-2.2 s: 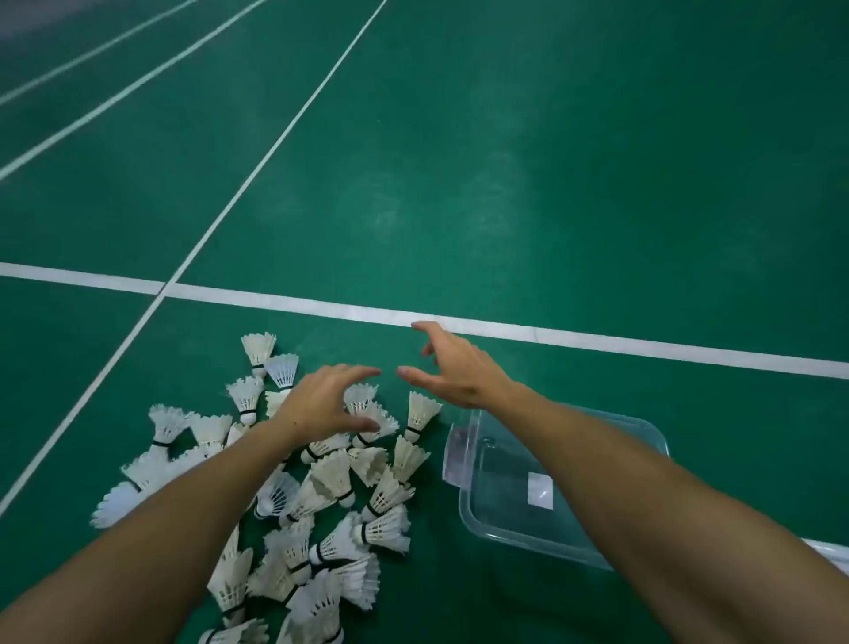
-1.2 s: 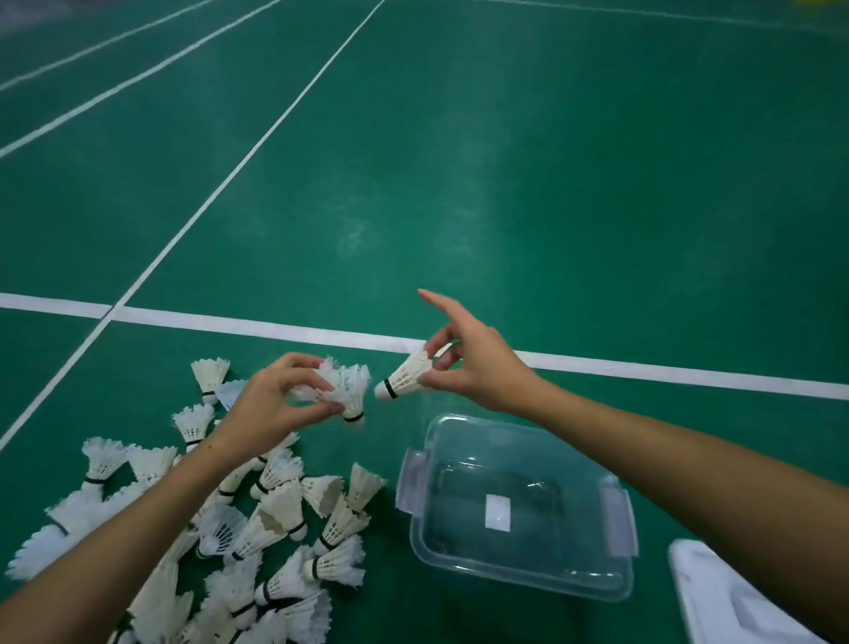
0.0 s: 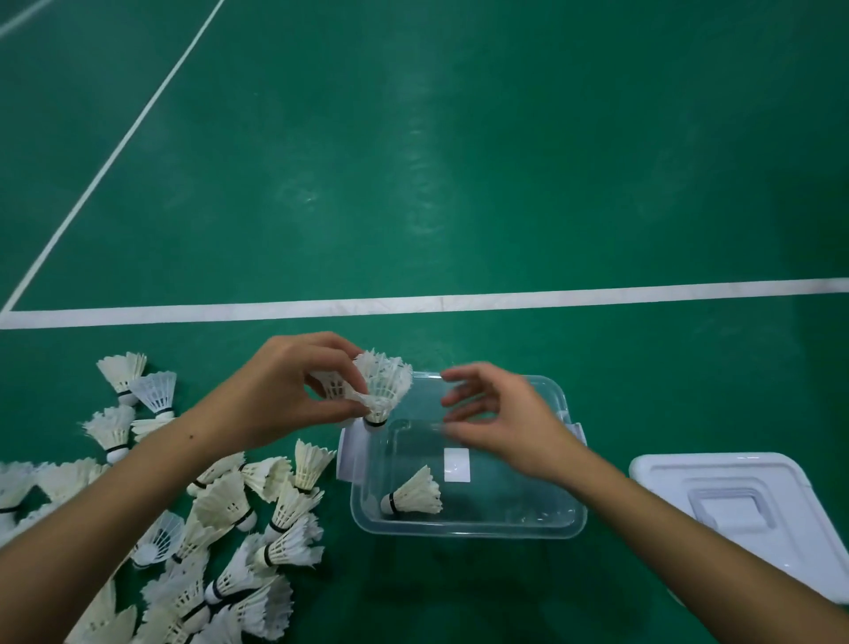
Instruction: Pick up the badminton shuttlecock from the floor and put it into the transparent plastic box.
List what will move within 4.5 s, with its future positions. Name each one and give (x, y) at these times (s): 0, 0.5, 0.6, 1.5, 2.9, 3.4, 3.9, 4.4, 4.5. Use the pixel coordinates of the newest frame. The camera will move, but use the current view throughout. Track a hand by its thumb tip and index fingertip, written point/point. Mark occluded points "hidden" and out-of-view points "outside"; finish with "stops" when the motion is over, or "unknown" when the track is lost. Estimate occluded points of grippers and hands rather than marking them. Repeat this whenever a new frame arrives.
white feather shuttlecock: (383, 385) (412, 407) (441, 404) (434, 481) (444, 500) (442, 496) stops
white feather shuttlecock: (333, 382) (373, 390) (369, 385) (371, 365) (466, 478) (454, 488) (464, 489) stops
left hand: (371, 407)/(362, 396) (401, 409)/(413, 373) (386, 403)/(399, 346) (368, 399)/(366, 400) (433, 498)/(441, 423) (432, 496)/(444, 440) (349, 453)/(338, 386) (200, 505)/(194, 443) (207, 504)/(203, 445)
right hand: (445, 433)/(447, 380) (437, 413)/(428, 362) (464, 413)/(459, 368) (447, 499)/(445, 436) (491, 494)/(478, 439) (465, 520)/(468, 448) (438, 427)/(438, 374) (263, 439)/(254, 385) (269, 449)/(256, 392)

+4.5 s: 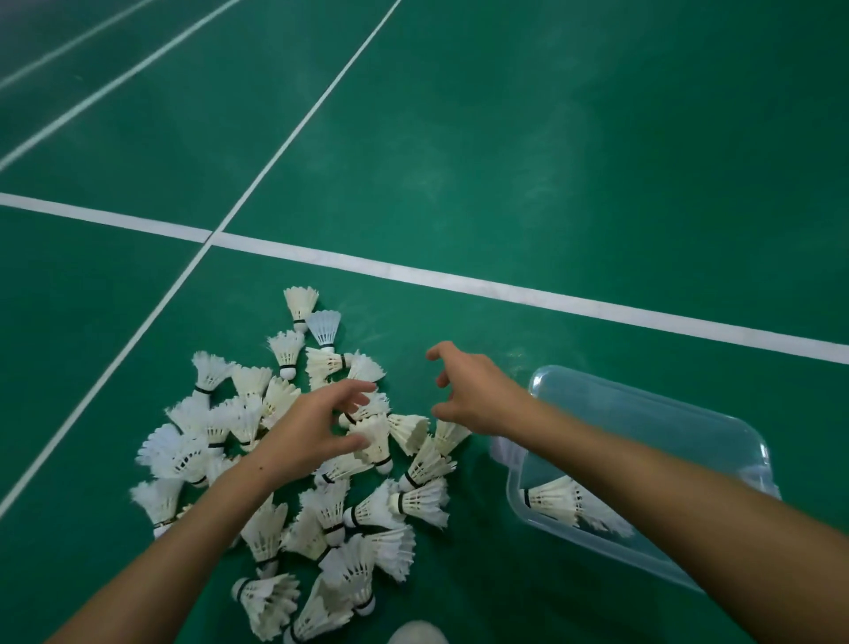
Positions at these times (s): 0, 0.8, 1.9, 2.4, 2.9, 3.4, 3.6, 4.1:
cream feather shuttlecock: (450, 436) (447, 409) (564, 452) stops
cream feather shuttlecock: (409, 432) (410, 422) (517, 399) (603, 396) (645, 393) (619, 457) (586, 458) hidden
cream feather shuttlecock: (374, 442) (388, 450) (481, 435) (558, 426) (606, 423) (555, 399) (561, 412) (633, 439)
left hand: (372, 440)/(376, 386) (415, 437)/(421, 394) (508, 440)/(523, 382) (606, 428)/(608, 376) (647, 426)/(653, 372) (569, 418)/(570, 360) (570, 415)/(574, 368) (649, 428)/(668, 368)
right hand: (434, 408)/(429, 352) (462, 392)/(440, 337) (584, 452)/(591, 425) (666, 430)/(685, 402) (666, 418)/(703, 367) (640, 471)/(646, 433) (608, 470)/(614, 433) (642, 458)/(651, 391)

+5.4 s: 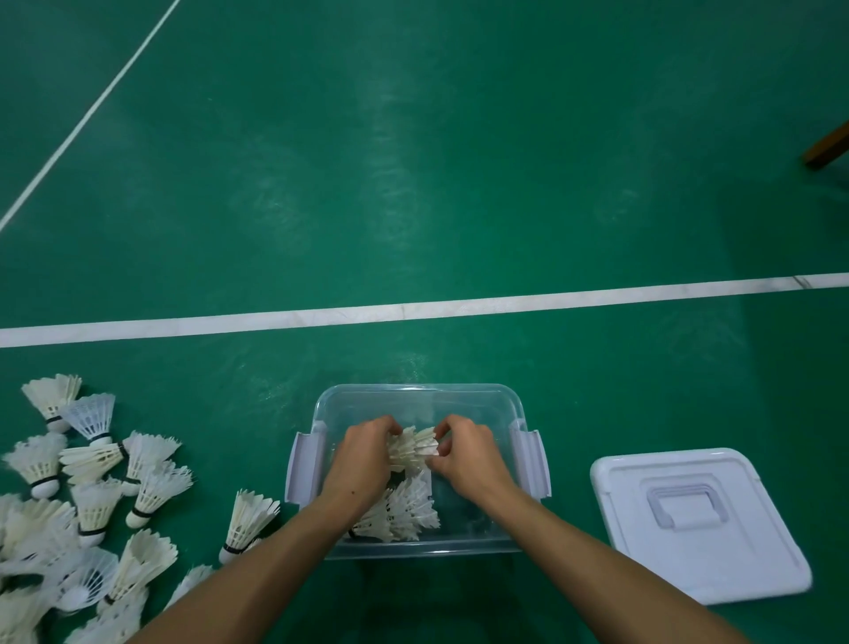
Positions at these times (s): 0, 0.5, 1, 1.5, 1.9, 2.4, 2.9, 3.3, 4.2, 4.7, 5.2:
cream feather shuttlecock: (248, 522) (248, 522) (248, 522) (246, 516) (203, 503) (426, 412) (467, 442) (460, 438) (433, 449) (438, 447) (444, 445)
white feather shuttlecock: (243, 573) (243, 573) (243, 573) (232, 574) (198, 570) (249, 487) (365, 471) (362, 482) (380, 453) (460, 440) (467, 476)
white feather shuttlecock: (180, 605) (180, 605) (180, 605) (185, 586) (190, 568) (198, 539) (311, 507) (305, 513) (321, 475) hidden hidden
left hand: (371, 454)/(395, 427) (356, 441)/(355, 397) (140, 636)/(137, 582) (232, 595)/(224, 557) (202, 592)/(189, 561) (232, 555)/(220, 512) (352, 535)/(345, 490) (353, 536)/(337, 488) (366, 494)/(364, 464) (436, 478)/(440, 437) (410, 525)/(431, 491)
right hand: (428, 460)/(437, 437) (400, 438)/(412, 402) (185, 525)/(192, 482) (246, 522)/(233, 462) (198, 513)/(181, 450) (437, 419)/(469, 357) (480, 444)/(490, 403) (479, 441)/(486, 397) (453, 449)/(454, 416) (468, 448)/(476, 392) (488, 479)/(473, 418)

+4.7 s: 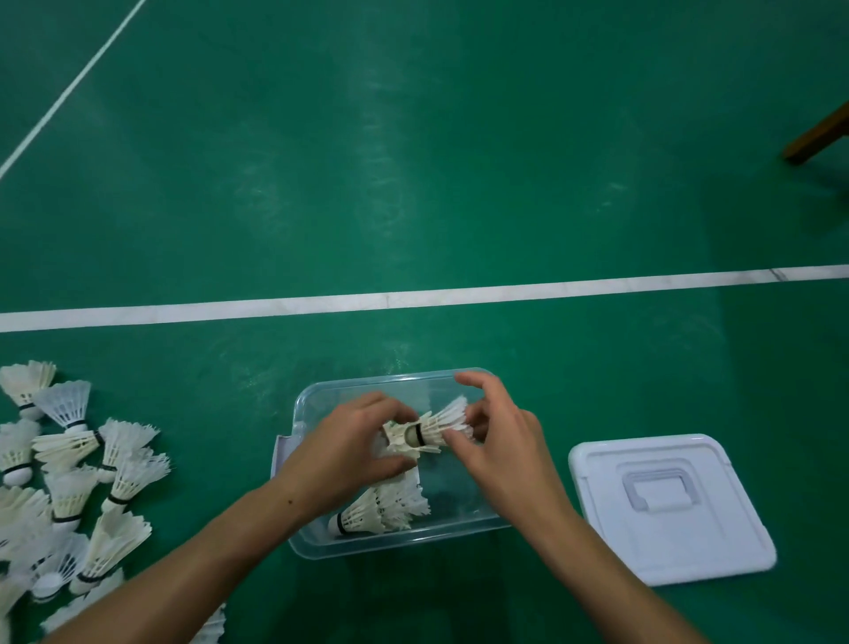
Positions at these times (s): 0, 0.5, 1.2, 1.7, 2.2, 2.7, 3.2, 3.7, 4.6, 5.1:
white feather shuttlecock: (439, 424) (447, 459) (420, 482) (429, 484) (432, 481) (428, 487) hidden hidden (420, 494) (420, 494)
white feather shuttlecock: hidden hidden hidden (398, 433) (481, 432) (462, 456) (438, 489) (448, 484) stops
white feather shuttlecock: hidden hidden hidden hidden hidden hidden hidden hidden outside (55, 633)
left hand: (415, 461)/(419, 421) (390, 508)/(413, 475) (407, 483)/(416, 423) (446, 431)/(439, 354) (448, 497)/(445, 443) (430, 487)/(430, 453) (426, 493)/(424, 470) (442, 481)/(435, 450) (45, 630)/(36, 572) outside/(51, 589)
right hand: (447, 431)/(455, 376) (467, 462)/(454, 402) (434, 493)/(432, 432) (412, 453)/(417, 410) (484, 442)/(489, 401) (480, 461)/(462, 426) (449, 499)/(439, 435) (501, 416)/(499, 392) (137, 549)/(119, 492) (160, 640)/(165, 559)

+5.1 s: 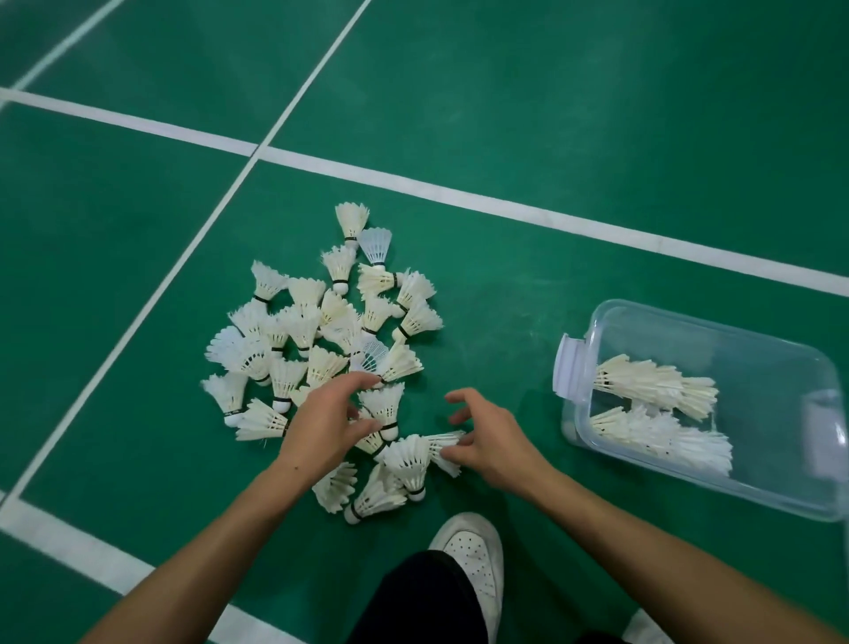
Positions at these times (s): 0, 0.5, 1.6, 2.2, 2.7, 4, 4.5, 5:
white feather shuttlecock: (444, 451) (513, 411) (609, 400) (617, 399) stops
white feather shuttlecock: (382, 408) (398, 365) (634, 339) (700, 343) (679, 381) (707, 407) hidden hidden
cream feather shuttlecock: (367, 440) (390, 404) (613, 380) (664, 363) (637, 312) (734, 370) (655, 401) (705, 404)
left hand: (381, 420)/(379, 378) (391, 398)/(381, 367) (601, 357)/(603, 350) (679, 348)/(695, 347) (613, 335)/(634, 304) (722, 383)/(736, 324) (623, 396)/(645, 347) (673, 379)/(683, 318)
right hand: (442, 449)/(447, 394) (523, 421)/(524, 365) (619, 398)/(616, 359) (699, 368)/(701, 339) (679, 399)/(692, 352) (734, 392)/(735, 379) (662, 410)/(662, 394) (720, 378)/(739, 336)

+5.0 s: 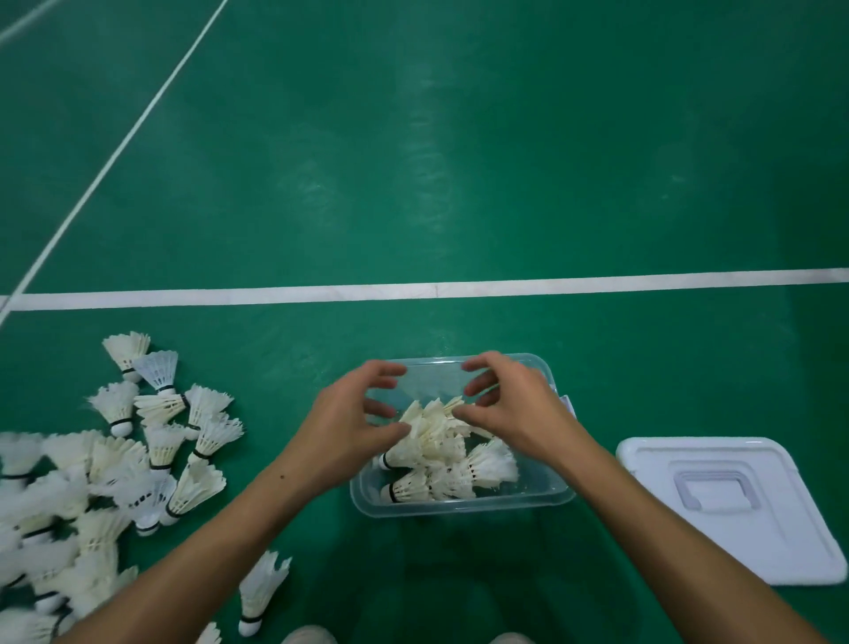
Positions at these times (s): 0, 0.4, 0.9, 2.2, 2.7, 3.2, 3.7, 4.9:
white feather shuttlecock: (261, 590) (261, 590) (261, 590) (247, 583) (390, 421) (473, 430) (461, 431) hidden
cream feather shuttlecock: outside outside outside (207, 627) (308, 446) (419, 392) (429, 405) (493, 419)
cream feather shuttlecock: outside outside outside (163, 635) (262, 471) (376, 411) (382, 413) (427, 418)
left hand: (408, 428)/(404, 370) (227, 472)/(216, 408) outside/(133, 582) outside (287, 478)/(271, 466) (414, 414)/(403, 402) (426, 430)/(414, 423) (454, 431)/(451, 379)
right hand: (451, 411)/(462, 367) (289, 444)/(289, 388) (216, 585)/(207, 504) (257, 582)/(219, 506) (400, 432)/(423, 351) (488, 425)/(485, 365) (461, 439)/(473, 376) (501, 426)/(505, 368)

